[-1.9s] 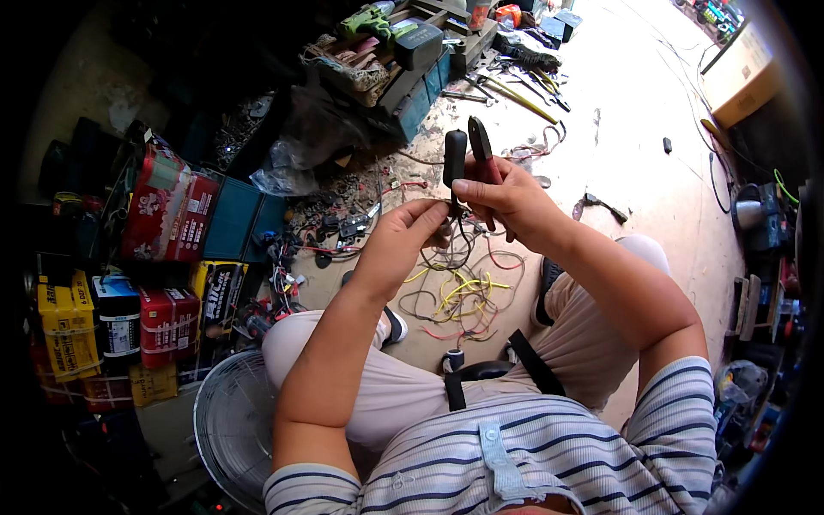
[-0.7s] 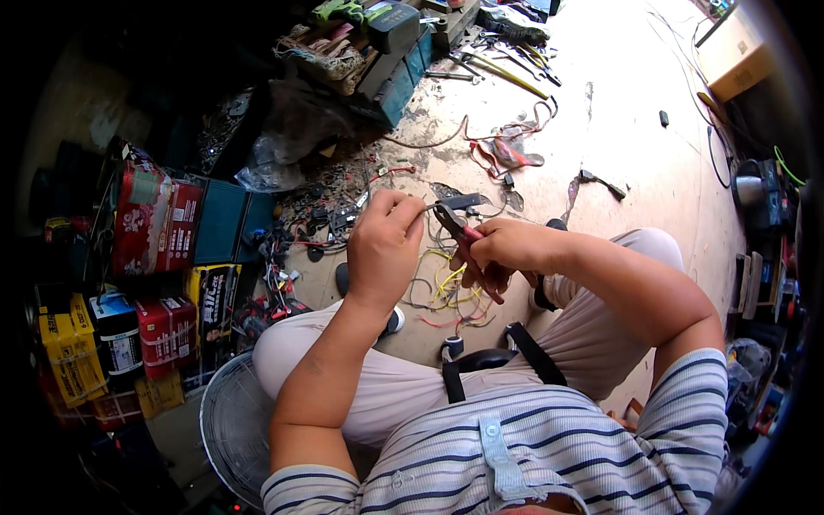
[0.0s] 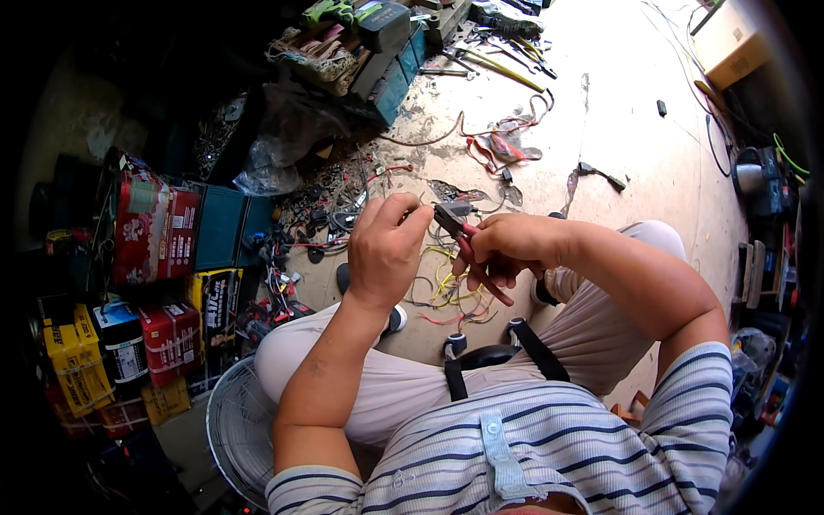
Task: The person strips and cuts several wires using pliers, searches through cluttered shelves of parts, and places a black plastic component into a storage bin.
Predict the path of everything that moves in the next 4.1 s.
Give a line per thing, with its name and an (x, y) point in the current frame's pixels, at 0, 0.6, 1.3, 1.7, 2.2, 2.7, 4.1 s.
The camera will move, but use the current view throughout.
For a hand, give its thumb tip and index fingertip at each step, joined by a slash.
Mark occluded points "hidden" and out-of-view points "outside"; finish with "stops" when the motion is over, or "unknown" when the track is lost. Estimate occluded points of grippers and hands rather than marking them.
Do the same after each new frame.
red-handled pliers: (463, 236) (454, 233) (453, 261) (439, 290) (430, 307) (437, 226) (464, 233)
long black cable: (420, 214) (412, 208) (409, 247) hidden hidden hidden (394, 228)
black oblong plastic module: (455, 210) (451, 206) (441, 227) (406, 273) (389, 293) (414, 288) (434, 229)
left hand: (419, 223)/(427, 211) (413, 221)/(421, 212) (398, 261)/(428, 230) (412, 315)/(414, 253) (402, 302)/(396, 281) (418, 255)/(424, 274) (393, 225)/(403, 229)
right hand: (478, 258)/(462, 273) (468, 262)/(453, 277) (440, 278)/(467, 296) (443, 319)/(471, 329) (438, 336)/(466, 336) (434, 254)/(446, 250) (472, 259)/(459, 266)

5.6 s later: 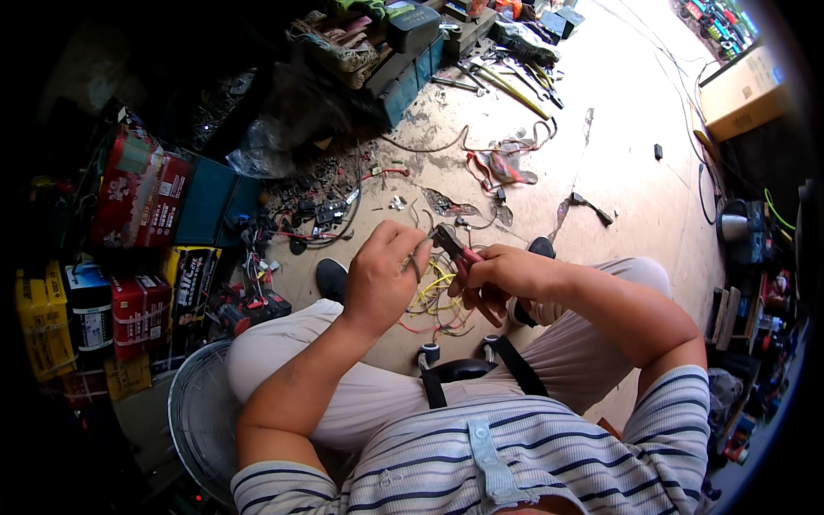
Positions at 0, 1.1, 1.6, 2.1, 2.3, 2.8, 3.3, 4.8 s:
red-handled pliers: (462, 255) (465, 277) (461, 273) (457, 269) (457, 272) (469, 217) (516, 182) (453, 251)
long black cable: (415, 254) (409, 279) (404, 275) (408, 270) (412, 270) (407, 242) (391, 242) (371, 208)
black oblong plastic module: (444, 236) (427, 245) (420, 245) (421, 245) (422, 244) (422, 244) (493, 213) hidden
left hand: (424, 247)/(419, 241) (429, 256)/(434, 230) (425, 252)/(427, 234) (420, 240)/(420, 236) (424, 243)/(422, 242) (411, 223)/(433, 233) (391, 214)/(413, 223) (397, 209)/(449, 230)
right hand: (470, 279)/(460, 295) (460, 291)/(458, 329) (459, 289)/(466, 325) (442, 289)/(473, 307) (442, 288)/(470, 306) (446, 241)/(443, 233) (497, 200)/(509, 195) (465, 269)/(452, 248)

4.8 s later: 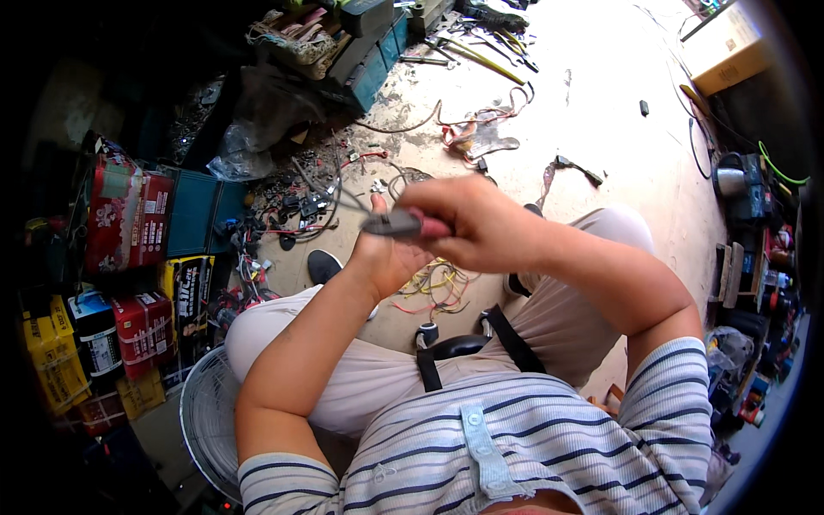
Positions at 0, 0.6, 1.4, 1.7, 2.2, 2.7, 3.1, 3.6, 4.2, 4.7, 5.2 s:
red-handled pliers: (418, 227) (453, 304) (533, 105) (529, 109) (462, 181) (435, 225) (442, 219) (444, 219) (453, 224) (454, 220) (454, 227)
long black cable: (337, 193) (362, 238) (463, 163) (460, 166) (355, 178) (391, 189) (403, 192) (402, 194) (407, 205) (408, 209) (411, 214)
left hand: (369, 191)/(424, 206) (311, 160)/(337, 161) (422, 204)/(442, 216) (417, 217)/(429, 225) (320, 159)/(353, 187) (373, 178)/(392, 193) (391, 187)/(407, 198) (395, 192)/(406, 204) (413, 208)/(409, 212) (415, 211)/(408, 210) (419, 220)/(409, 220)
right hand: (433, 245)/(416, 224) (469, 307)/(457, 293) (508, 109)/(503, 114) (505, 119)/(505, 124) (444, 189)/(447, 210) (428, 246)/(427, 279) (435, 239)/(434, 274) (435, 239)/(446, 273) (448, 246)/(458, 272) (441, 235)/(463, 262) (442, 248)/(466, 256)

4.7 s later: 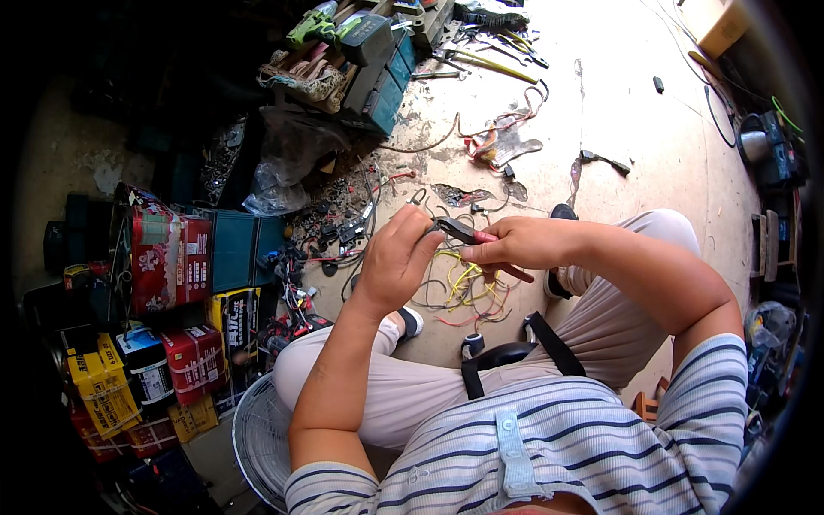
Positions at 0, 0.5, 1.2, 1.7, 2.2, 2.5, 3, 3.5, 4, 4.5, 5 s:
red-handled pliers: (476, 236) (479, 242) (474, 245) (476, 250) (478, 247) (479, 249) (475, 241) (481, 216) (476, 197) (478, 199) (469, 157)
long black cable: (430, 232) (433, 236) (421, 225) (435, 231) (434, 237) (435, 239) (435, 237) (408, 221) (390, 236) (383, 211) (368, 193)
black wire with barrel plug: hidden hidden hidden hidden hidden hidden hidden hidden (441, 169) (444, 149) (432, 121)
left hand: (437, 233)/(430, 233) (441, 242)/(432, 242) (417, 233)/(429, 238) (434, 240)/(440, 243) (436, 244)/(434, 241) (439, 247)/(436, 239) (438, 243)/(432, 242) (397, 215)/(403, 232) (304, 190)/(320, 211) (282, 183)/(297, 212) (262, 178)/(276, 211)
right hand: (465, 253)/(492, 275) (469, 264)/(495, 269) (461, 266)/(480, 291) (469, 274)/(489, 299) (471, 271)/(495, 297) (473, 274)/(501, 299) (465, 261)/(506, 276) (472, 230)/(488, 236) (453, 220)/(456, 228) (461, 209)/(463, 225) (450, 159)/(433, 167)

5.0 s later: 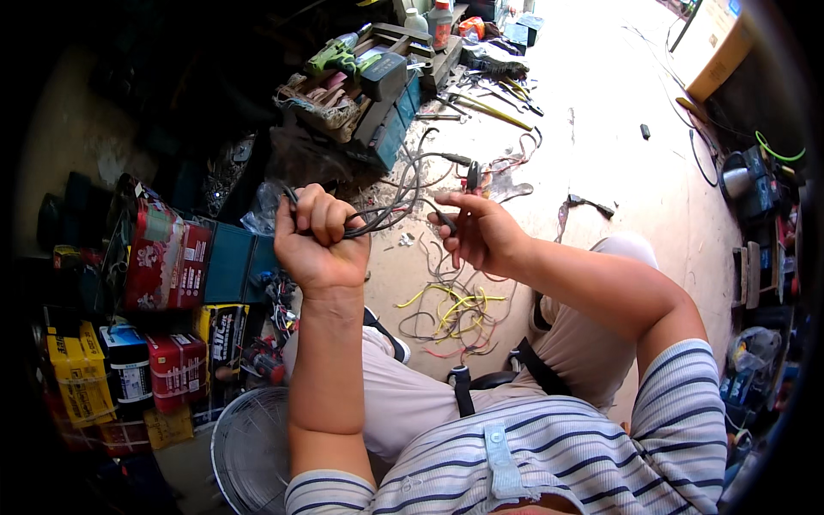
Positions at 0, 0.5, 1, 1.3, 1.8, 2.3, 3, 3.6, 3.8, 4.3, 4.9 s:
red-handled pliers: (471, 193) (494, 182) (489, 279) (472, 272) (481, 270) (477, 282) (476, 281) (476, 279) (477, 268) (497, 239) (501, 235)
long black cable: (390, 214) (399, 248) (452, 307) stops
black wire with barrel plug: (448, 157) (449, 200) (472, 312) (464, 302) (434, 268) (435, 277) (439, 277) (440, 275) (444, 265) (465, 228) (455, 210)
left hand: (288, 189)/(297, 222) (304, 212)/(314, 235) (404, 293)/(401, 268) (456, 292)/(471, 290) (430, 278)/(429, 273) (434, 284)/(433, 275) (436, 285)/(433, 277) (437, 285)/(434, 276) (441, 276)/(438, 268) (459, 240)/(456, 233) (451, 219)/(446, 213)
right hand: (455, 194)/(438, 200) (466, 195)/(462, 193) (488, 300)/(486, 291) (471, 296)/(471, 285) (485, 289)/(471, 291) (483, 297)/(476, 308) (485, 292)/(486, 299) (481, 290)/(495, 298) (466, 276)/(488, 287) (482, 252)/(500, 267) (480, 241)/(490, 263)

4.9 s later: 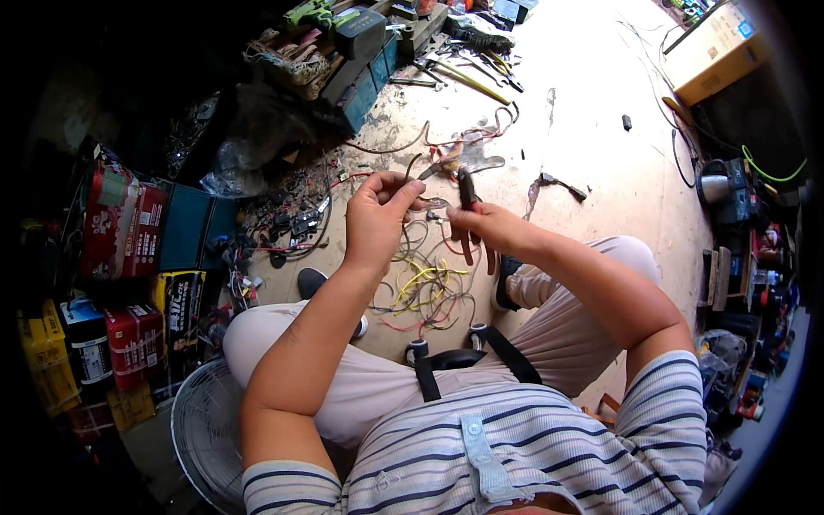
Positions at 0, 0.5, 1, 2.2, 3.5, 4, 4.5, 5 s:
red-handled pliers: (470, 206) (455, 224) (459, 223) (567, 137) (597, 114) (557, 108) (524, 145) (481, 155)
black wire with barrel plug: (422, 176) (429, 191) (435, 195) (441, 214) hidden hidden hidden hidden
black plastic connector with short cord: (467, 184) (467, 184) (467, 184) (467, 184) (467, 184) (438, 145) (250, 240) hidden
left hand: (417, 185)/(412, 178) (423, 195)/(420, 189) (432, 202)/(427, 196) (441, 207)/(435, 211) (432, 219)/(436, 215) (382, 169)/(385, 162) (236, 229)/(239, 228) (201, 285)/(197, 284)
right hand: (447, 211)/(456, 235) (439, 235)/(459, 260) (443, 234)/(464, 259) (557, 120)/(559, 141) (600, 103)/(596, 120) (538, 114)/(538, 127) (510, 148)/(506, 160) (473, 167)/(476, 177)

